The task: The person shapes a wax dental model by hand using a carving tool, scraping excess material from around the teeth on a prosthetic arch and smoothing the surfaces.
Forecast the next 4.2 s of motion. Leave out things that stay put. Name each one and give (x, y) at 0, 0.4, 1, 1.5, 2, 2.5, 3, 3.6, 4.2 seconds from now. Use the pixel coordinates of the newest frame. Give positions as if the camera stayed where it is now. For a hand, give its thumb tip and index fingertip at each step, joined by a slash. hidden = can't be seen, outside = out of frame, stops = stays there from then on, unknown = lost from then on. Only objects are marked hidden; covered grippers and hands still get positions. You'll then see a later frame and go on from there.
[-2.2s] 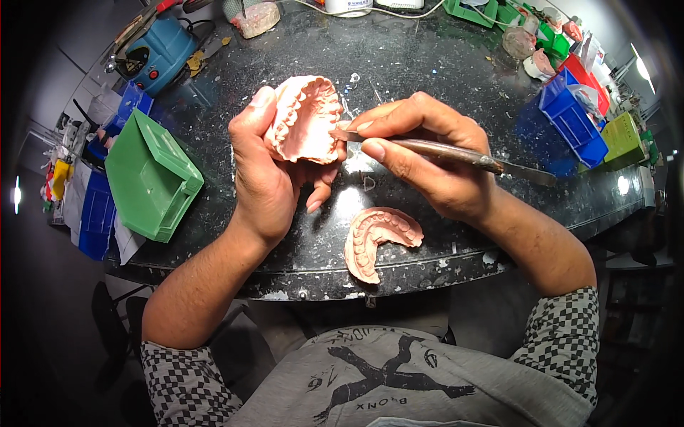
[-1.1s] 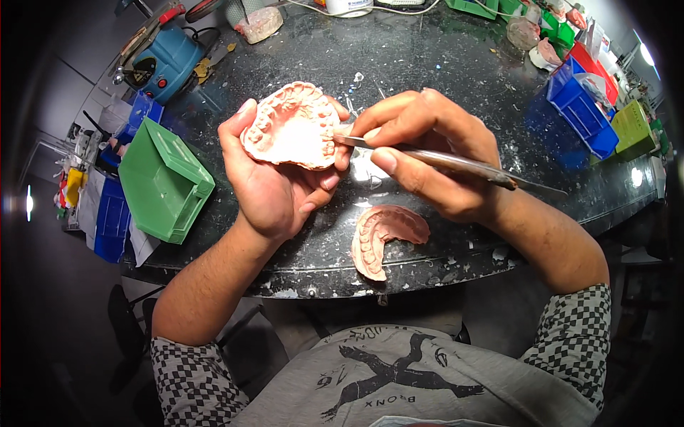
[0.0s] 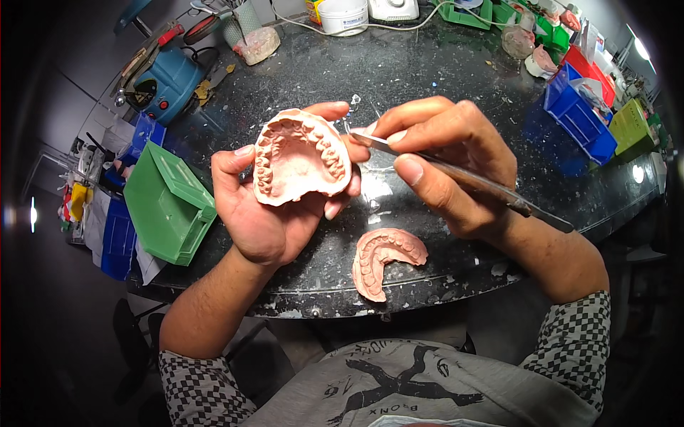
pink full-palate dental cast: (300, 156) (312, 164) (306, 177) stops
wooden-handled wax carving knife: (465, 177) (464, 177) (451, 169) (453, 166) (453, 164) (450, 170) (452, 172) stops
left hand: (234, 140)/(340, 106) (251, 139)/(341, 105) (248, 124)/(337, 130) (255, 133)/(334, 131) (261, 147)/(331, 144) (256, 142)/(326, 134) (255, 140)/(326, 130) (263, 150)/(328, 143) (255, 141)/(326, 126)
right hand: (400, 166)/(399, 142) (404, 163)/(397, 146) (398, 171)/(385, 160) (391, 170)/(379, 161) (382, 173)/(371, 163) (388, 169)/(376, 160) (386, 171)/(374, 161) (378, 181)/(365, 166) (388, 171)/(372, 163)

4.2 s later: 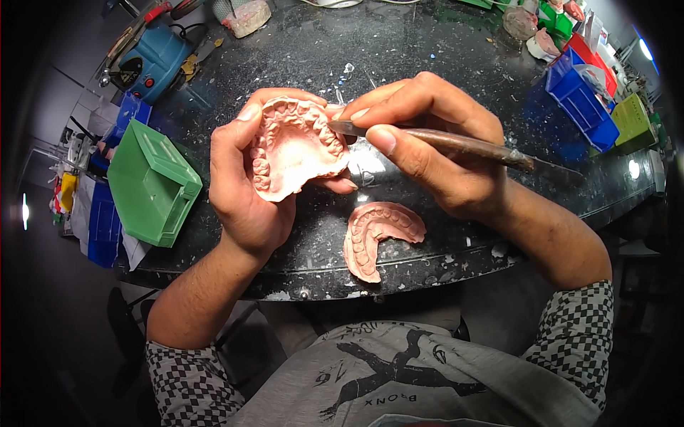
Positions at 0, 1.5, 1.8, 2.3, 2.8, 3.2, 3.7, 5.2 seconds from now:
pink full-palate dental cast: (296, 147) (294, 150) (294, 148) (287, 145) (286, 151) (282, 128) (280, 123) (285, 101)
wooden-handled wax carving knife: (460, 144) (454, 144) (455, 142) (463, 129) (474, 157) (470, 136) (472, 136) (466, 43)
left hand: (236, 106)/(316, 91) (235, 114)/(314, 103) (237, 111)/(316, 103) (227, 101)/(317, 92) (222, 99)/(320, 104) (219, 85)/(316, 77) (214, 84)/(307, 65) (240, 106)/(304, 53)
right hand: (385, 136)/(368, 128) (376, 141)/(358, 127) (374, 142)/(358, 126) (396, 129)/(375, 115) (411, 154)/(393, 134) (406, 119)/(393, 94) (419, 115)/(389, 82) (458, 37)/(402, 57)

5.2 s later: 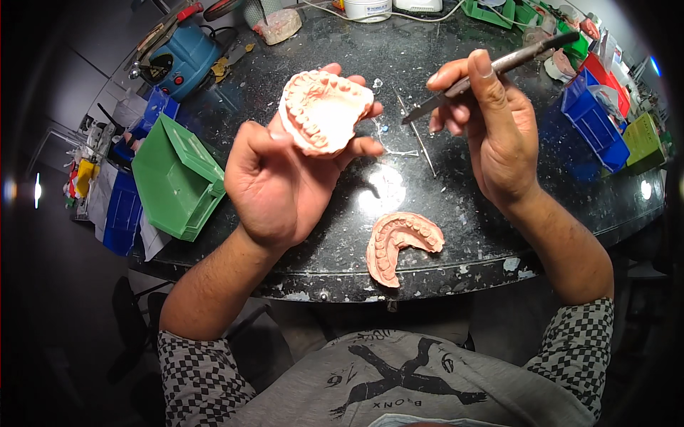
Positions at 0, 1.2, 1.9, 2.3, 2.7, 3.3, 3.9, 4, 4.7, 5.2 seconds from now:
pink full-palate dental cast: (324, 112) (311, 116) (311, 113) (313, 112) (313, 112) (312, 110) (312, 112) (315, 115) (339, 124) (356, 145)
wooden-handled wax carving knife: (489, 70) (485, 166) (476, 170) (478, 169) (475, 163) (484, 160) (473, 162) (475, 160) (477, 161) (479, 163)
left hand: (284, 114)/(342, 68) (363, 144)/(284, 47) (359, 142)/(292, 42) (362, 143)/(298, 43) (363, 145)/(297, 46) (354, 145)/(301, 48) (360, 144)/(299, 46) (363, 147)/(301, 43) (379, 162)/(335, 64) (396, 196)/(369, 85)
right hand: (483, 64)/(433, 80) (425, 154)/(416, 132) (423, 162)/(406, 138) (421, 161)/(403, 139) (420, 164)/(401, 142) (428, 157)/(414, 133) (423, 159)/(404, 130) (423, 156)/(406, 128) (426, 146)/(426, 104) (422, 152)/(421, 121)

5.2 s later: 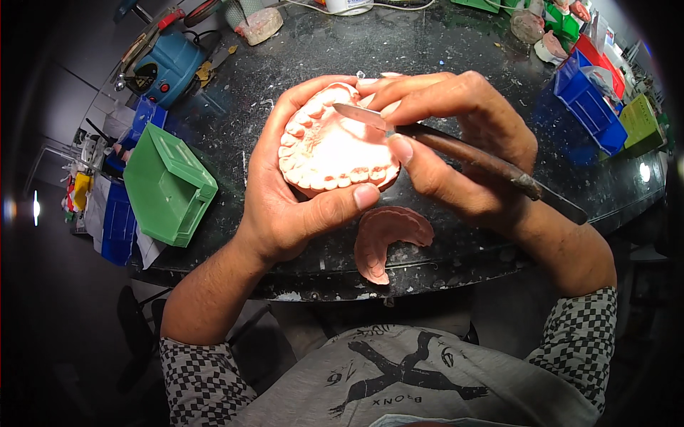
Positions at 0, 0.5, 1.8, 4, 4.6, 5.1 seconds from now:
pink full-palate dental cast: (335, 142) (336, 143) (336, 142) (335, 106) (327, 100) (311, 101)
wooden-handled wax carving knife: (465, 153) (461, 148) (473, 159) (453, 143) (454, 136) (475, 136)
left hand: (378, 193)/(346, 78) (377, 192)/(350, 85) (377, 194)/(341, 70) (362, 156)/(315, 57) (351, 142)/(302, 61) (276, 109)/(328, 75)
right hand: (404, 144)/(398, 112) (403, 144)/(391, 117) (416, 156)/(400, 129) (385, 141)/(382, 114) (384, 128)/(376, 95) (404, 109)/(379, 77)

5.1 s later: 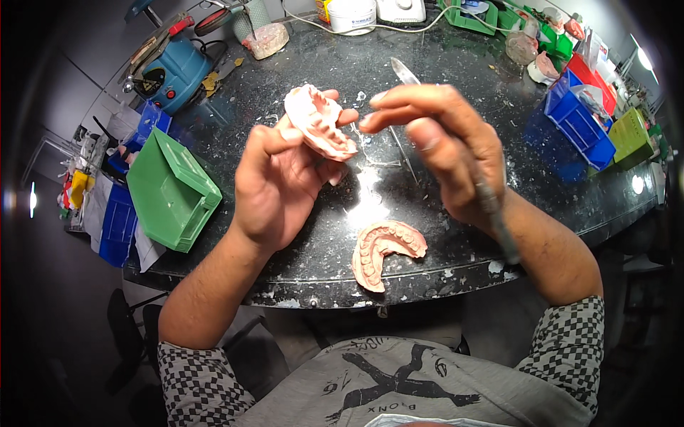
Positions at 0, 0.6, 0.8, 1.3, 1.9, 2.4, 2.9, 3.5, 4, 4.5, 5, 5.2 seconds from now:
pink full-palate dental cast: (317, 122) (320, 122) (307, 121) (309, 145) (316, 147) (318, 135) (307, 127) (300, 125) (304, 141) (279, 116) (271, 110) (260, 108)
wooden-handled wax carving knife: (466, 160) (435, 164) (450, 166) (443, 170) (448, 186) (459, 183) (469, 163) (460, 168) (439, 182) (480, 89) (488, 75) (483, 74)
left hand: (287, 128)/(334, 97) (280, 116)/(330, 97) (262, 103)/(355, 103) (322, 137)/(334, 115) (329, 166)/(354, 113) (334, 143)/(356, 106) (288, 110)/(324, 102) (317, 130)/(320, 100) (305, 115)/(340, 93) (248, 98)/(301, 85) (249, 85)/(293, 78) (248, 77)/(279, 72)
right hand: (404, 134)/(382, 105) (388, 166)/(380, 132) (402, 164)/(390, 130) (400, 168)/(387, 145) (409, 175)/(391, 163) (419, 168)/(401, 151) (411, 147)/(408, 115) (406, 150)/(385, 119) (400, 174)/(397, 144) (436, 67)/(431, 53) (454, 58)/(452, 46) (453, 62)/(451, 51)

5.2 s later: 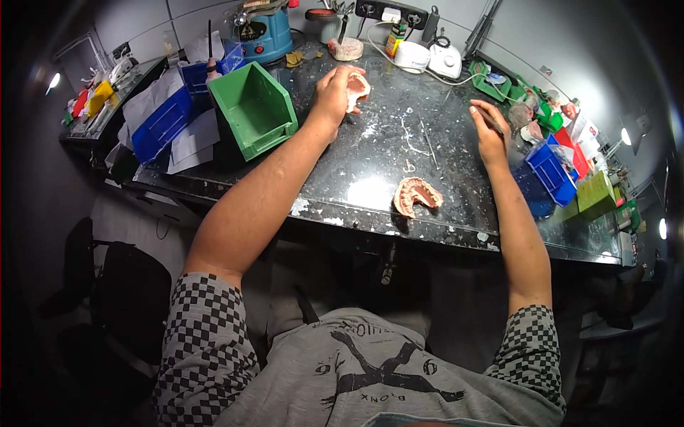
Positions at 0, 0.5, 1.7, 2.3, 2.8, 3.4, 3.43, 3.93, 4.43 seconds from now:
pink full-palate dental cast: (355, 89) (355, 85) (365, 107) (363, 109) (363, 109) (391, 89) (400, 85) (379, 75) (375, 80)
wooden-handled wax carving knife: (492, 123) (495, 132) (463, 143) (457, 145) (458, 148) (484, 110) (483, 112) (468, 123) (469, 123)
left hand: (349, 66)/(365, 74) (354, 71)/(360, 72) (360, 97)/(354, 91) (358, 83)/(358, 78) (357, 86)/(357, 79) (384, 106)/(381, 73) (390, 101)/(391, 66) (377, 73)/(372, 67) (374, 76)/(376, 71)
right hand: (474, 110)/(475, 103) (477, 117)/(478, 110) (438, 131)/(441, 125) (432, 132)/(433, 123) (434, 132)/(436, 124) (471, 88)/(469, 84) (470, 91)/(469, 85) (449, 99)/(447, 93) (448, 103)/(448, 95)

